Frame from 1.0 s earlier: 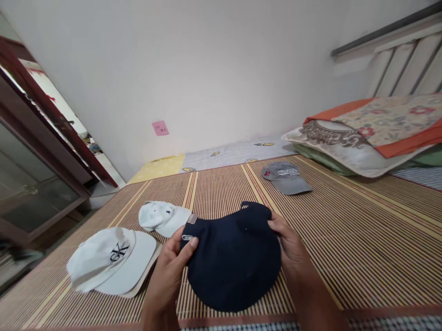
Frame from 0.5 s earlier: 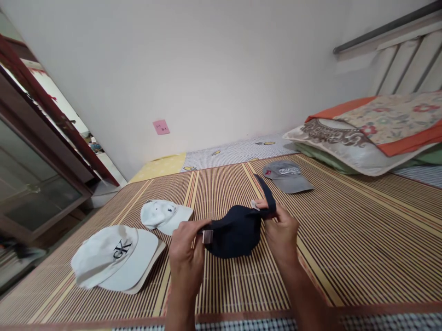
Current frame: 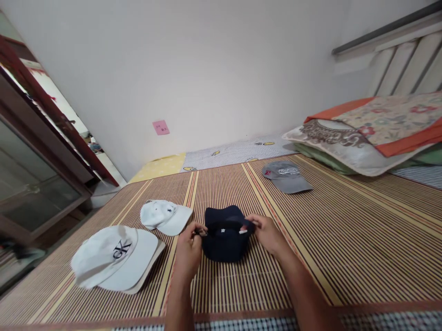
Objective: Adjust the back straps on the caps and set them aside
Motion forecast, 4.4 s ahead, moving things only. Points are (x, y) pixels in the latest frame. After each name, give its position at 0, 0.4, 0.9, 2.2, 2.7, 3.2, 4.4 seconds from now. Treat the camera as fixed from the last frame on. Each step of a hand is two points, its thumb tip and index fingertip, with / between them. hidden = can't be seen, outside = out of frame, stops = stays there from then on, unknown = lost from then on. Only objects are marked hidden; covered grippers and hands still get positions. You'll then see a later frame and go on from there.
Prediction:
navy blue baseball cap: (225, 235) (221, 243) (235, 244) (238, 244) (237, 244) (238, 244) (241, 240)
left hand: (201, 236)/(208, 232) (195, 225)/(201, 225) unknown
right hand: (249, 228)/(241, 226) (248, 215)/(244, 213) (249, 220)/(247, 219) (251, 235)/(244, 222) (248, 223)/(241, 222) (243, 233)/(239, 233) (261, 225)/(254, 223)

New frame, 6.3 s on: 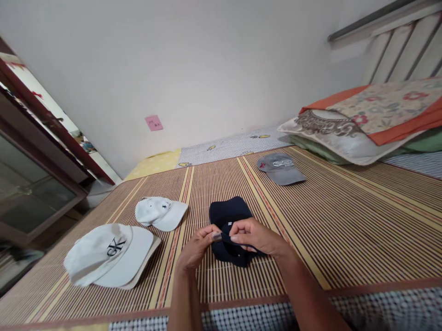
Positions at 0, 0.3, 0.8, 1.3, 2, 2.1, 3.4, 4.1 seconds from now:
left hand: (220, 233)/(221, 240) (221, 235)/(221, 243) (223, 236)/(221, 246) (229, 237)/(222, 248) (220, 238)/(220, 246) (220, 238)/(220, 247) (225, 236)/(226, 245) (208, 226)/(227, 234)
right hand: (230, 239)/(232, 241) (231, 243)/(233, 244) (233, 243)/(234, 246) (228, 239)/(230, 237) (247, 245)/(241, 243) (244, 242)/(238, 243) (236, 240)/(235, 244) (237, 238)/(236, 243)

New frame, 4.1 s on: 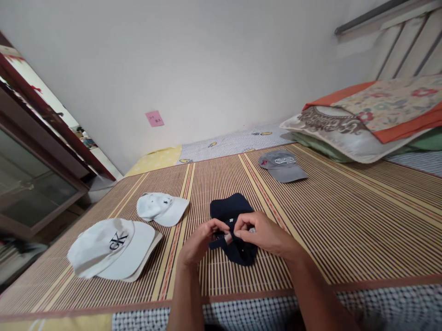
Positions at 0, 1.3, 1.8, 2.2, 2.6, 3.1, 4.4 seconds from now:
left hand: (210, 222)/(228, 229) (217, 231)/(216, 234) (218, 231)/(217, 234) (223, 231)/(221, 232) (226, 234)/(220, 234) (226, 237)/(219, 238) (234, 238)/(227, 234)
right hand: (238, 233)/(237, 238) (245, 235)/(261, 240) (246, 218)/(254, 230) (242, 216)/(240, 218) (234, 240)/(226, 237) (234, 236)/(232, 236) (238, 234)/(233, 235)

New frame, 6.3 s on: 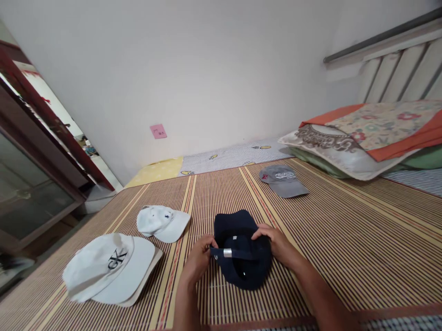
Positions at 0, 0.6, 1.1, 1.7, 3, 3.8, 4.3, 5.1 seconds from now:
navy blue baseball cap: (241, 250) (235, 246) (225, 240) (239, 237) (238, 245) (247, 242) stops
left hand: (213, 253)/(216, 253) (207, 233)/(212, 226) (188, 229)/(190, 220) (205, 229)/(204, 220) (201, 225)/(220, 215) (207, 220)/(226, 213) (210, 224)/(226, 211) (206, 222)/(223, 209)
right hand: (258, 240)/(252, 242) (254, 231)/(245, 226) (263, 234)/(250, 233) (266, 203)/(250, 210) (273, 204)/(242, 212) (268, 200)/(250, 204) (268, 200)/(251, 199) (272, 198)/(249, 202)

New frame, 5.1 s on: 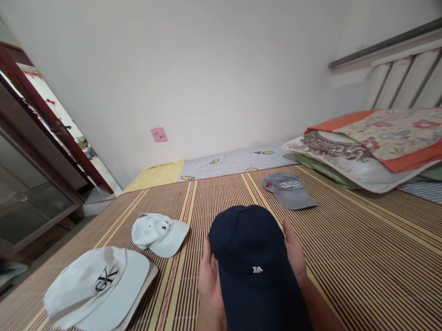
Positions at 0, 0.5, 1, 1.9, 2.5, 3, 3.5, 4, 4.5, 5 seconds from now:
navy blue baseball cap: (253, 268) (252, 268) (257, 265) (241, 261) (209, 252) (213, 242) (242, 187) (249, 193) (255, 198) (254, 198)
left hand: (207, 239)/(226, 225) (206, 239)/(228, 225) (217, 238)/(245, 229) (204, 241)/(226, 228) (171, 250)/(193, 230) (176, 244)/(199, 229) (205, 243)/(210, 234) (214, 242)/(219, 235) (217, 242)/(222, 236) (219, 243)/(223, 237)
right hand: (281, 215)/(255, 219) (271, 213)/(245, 215) (284, 211)/(255, 213) (272, 213)/(248, 212) (243, 252)/(228, 232) (243, 247)/(231, 228) (260, 197)/(259, 190) (263, 198)/(262, 194) (269, 203)/(271, 201) (264, 218)/(262, 205)

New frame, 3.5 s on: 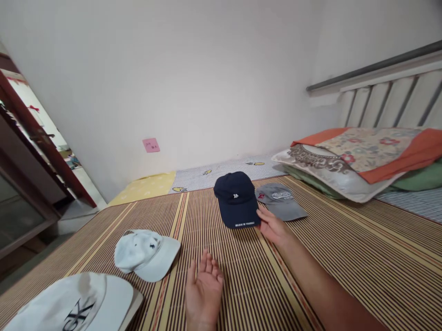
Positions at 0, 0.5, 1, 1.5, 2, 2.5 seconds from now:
navy blue baseball cap: (236, 200) (243, 205) (249, 210) (247, 210) (243, 208) (243, 208)
left hand: (198, 262)/(203, 251) (208, 261)/(213, 253) (211, 260)/(216, 253) (213, 261)/(217, 255) (216, 261)/(222, 254) (218, 261)/(223, 256)
right hand: (254, 209)/(252, 202) (256, 209)/(256, 206) (263, 215)/(264, 212) (258, 231)/(256, 217) (254, 227)/(251, 214) (251, 228)/(247, 223)

